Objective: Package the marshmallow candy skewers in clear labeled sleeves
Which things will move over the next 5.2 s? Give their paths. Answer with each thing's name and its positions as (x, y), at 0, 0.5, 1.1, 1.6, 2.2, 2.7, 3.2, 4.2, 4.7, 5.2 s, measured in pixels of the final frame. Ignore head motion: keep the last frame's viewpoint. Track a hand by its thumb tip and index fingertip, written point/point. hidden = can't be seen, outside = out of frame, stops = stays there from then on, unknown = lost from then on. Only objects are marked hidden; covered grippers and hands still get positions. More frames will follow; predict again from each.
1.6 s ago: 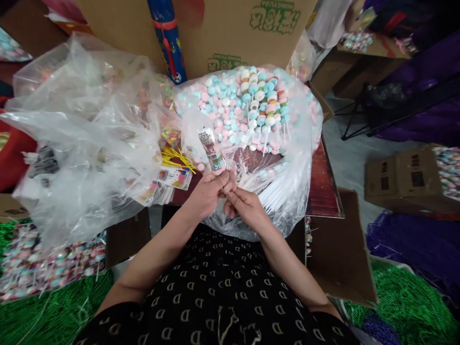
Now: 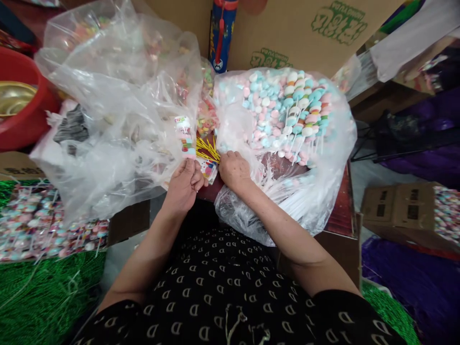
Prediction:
marshmallow skewer in a clear labeled sleeve: (185, 137) (186, 138) (191, 141) (204, 139) (234, 148) (214, 145) (225, 148) (246, 160) (244, 155) (248, 152)
gold twist tie: hidden hidden (217, 153) (225, 156) (230, 161) (229, 154) (230, 163) (239, 180) (238, 178) (234, 172)
left hand: (194, 151)/(198, 169) (194, 153)/(198, 171) (197, 155)/(200, 171) (212, 153)/(212, 168) (238, 171)/(233, 175) (220, 162)/(217, 172) unknown
right hand: (224, 160)/(221, 161) (221, 160)/(218, 159) (225, 161)/(224, 161) (232, 168)/(230, 164) (237, 172)/(232, 173) (230, 166)/(227, 168) (226, 173)/(222, 174) (233, 171)/(237, 182) (236, 179)/(232, 180) (237, 175)/(236, 182)

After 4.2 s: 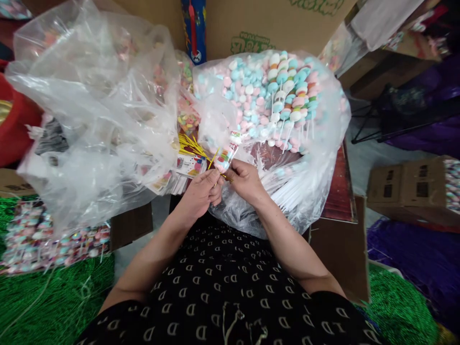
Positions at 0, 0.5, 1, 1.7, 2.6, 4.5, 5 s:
marshmallow skewer in a clear labeled sleeve: (228, 153) (226, 148) (229, 145) (238, 142) (228, 153) (353, 237) hidden
gold twist tie: (224, 175) (222, 173) (217, 167) (222, 169) (226, 177) (348, 248) hidden
right hand: (216, 167)/(224, 178) (219, 174)/(218, 176) (220, 170)/(221, 177) (225, 170)/(227, 178) (219, 173)/(228, 179) (369, 257)/(373, 266) (351, 197)/(359, 194)

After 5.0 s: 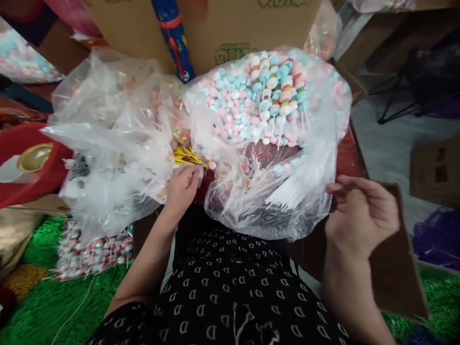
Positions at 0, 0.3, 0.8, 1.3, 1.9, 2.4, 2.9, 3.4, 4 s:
clear sleeve with colorful label: hidden hidden (193, 175) (190, 175) (233, 183) (239, 183) (238, 181) (226, 172) (212, 167)
left hand: (199, 173)/(204, 169) (188, 173)/(188, 170) (188, 173)/(189, 171) (188, 165)/(190, 166) (230, 190)/(230, 187) (226, 176)/(218, 188) (236, 187)/(230, 194) (211, 172)/(209, 185) (194, 167)/(196, 184)
right hand: (351, 187)/(357, 183) (280, 189)/(275, 186) (273, 193)/(265, 190) (255, 189)/(249, 186) (239, 183)/(241, 185) (255, 174)/(254, 190) (250, 174)/(254, 191) (252, 137)/(251, 149) (265, 95)/(261, 95)

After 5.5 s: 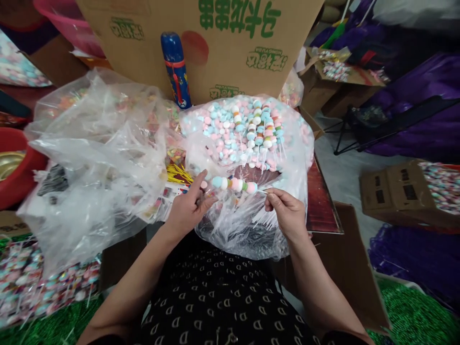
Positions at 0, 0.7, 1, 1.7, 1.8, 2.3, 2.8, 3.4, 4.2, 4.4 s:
clear sleeve with colorful label: (224, 195) (230, 187) (232, 192) (222, 191) (221, 191) (227, 203) (225, 201) (228, 204) (217, 196) (214, 198)
pastel marshmallow skewer: (234, 185) (228, 194) (228, 200) (262, 168) (273, 165) (241, 173) (248, 178) (252, 172) (257, 183) (253, 199)
left hand: (212, 197)/(210, 179) (219, 195)/(219, 180) (218, 200)/(221, 187) unknown
right hand: (267, 193)/(264, 192) (257, 212)/(253, 209) (258, 220)/(249, 216) (262, 207)/(258, 207) (260, 202)/(261, 201) (238, 198)/(242, 205) (237, 197)/(235, 203) (241, 200)/(237, 195) (259, 207)/(254, 207) (268, 218)/(268, 226)

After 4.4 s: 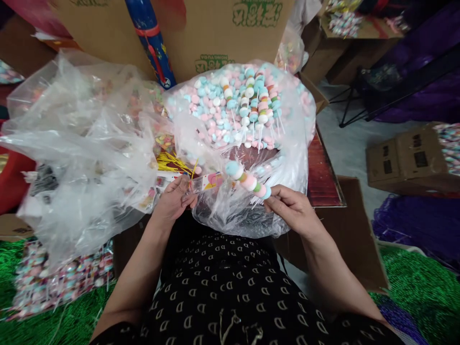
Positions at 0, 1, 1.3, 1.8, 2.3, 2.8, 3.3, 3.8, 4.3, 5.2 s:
clear sleeve with colorful label: (207, 182) (220, 195) (224, 199) (216, 178) (207, 180) (202, 170) (198, 173) (214, 152) (210, 157) (233, 181)
pastel marshmallow skewer: (248, 180) (248, 195) (234, 199) (223, 180) (210, 181) (205, 172) (202, 177) (215, 156) (211, 161) (233, 181)
left hand: (190, 179)/(187, 190) (202, 189)/(197, 199) (209, 191)/(201, 201) (163, 164)/(196, 160) (204, 159)/(200, 169) (221, 169)/(216, 177) (205, 162)/(212, 164) (225, 183)/(221, 192) (213, 177)/(219, 171) (234, 202)/(231, 217)
right hand: (265, 198)/(266, 205) (273, 196)/(268, 198) (262, 198)/(259, 200) (248, 192)/(245, 194) (235, 199)/(228, 198) (229, 197)/(222, 199) (227, 201)/(222, 201) (230, 194)/(227, 198) (227, 193)/(225, 197) (246, 192)/(235, 181)

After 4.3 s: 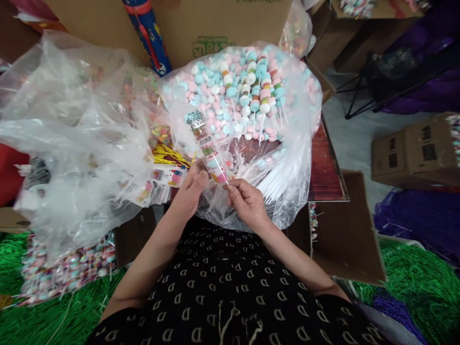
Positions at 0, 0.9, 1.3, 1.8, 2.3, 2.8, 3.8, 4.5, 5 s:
clear sleeve with colorful label: (207, 149) (232, 174) (236, 169) (135, 157) (153, 157) (195, 154) (219, 168) (209, 162) (220, 162)
pastel marshmallow skewer: (208, 152) (232, 174) (235, 171) (136, 159) (154, 159) (195, 156) (218, 170) (209, 164) (219, 164)
gold twist tie: hidden hidden hidden (192, 167) (189, 158) (197, 175) (210, 193) (208, 181) (212, 183)
left hand: (210, 169)/(217, 163) (232, 196)/(229, 211) (228, 186)/(223, 188) (151, 171)/(161, 186) (168, 174)/(175, 185) (197, 175)/(193, 187) (210, 188)/(201, 207) unknown
right hand: (226, 186)/(223, 190) (245, 186)/(234, 174) (216, 176)/(221, 175) (196, 162)/(192, 163) (196, 159)/(194, 160) (201, 177)/(199, 179) (210, 194)/(207, 191) (210, 182)/(209, 185) (211, 181)/(217, 187)

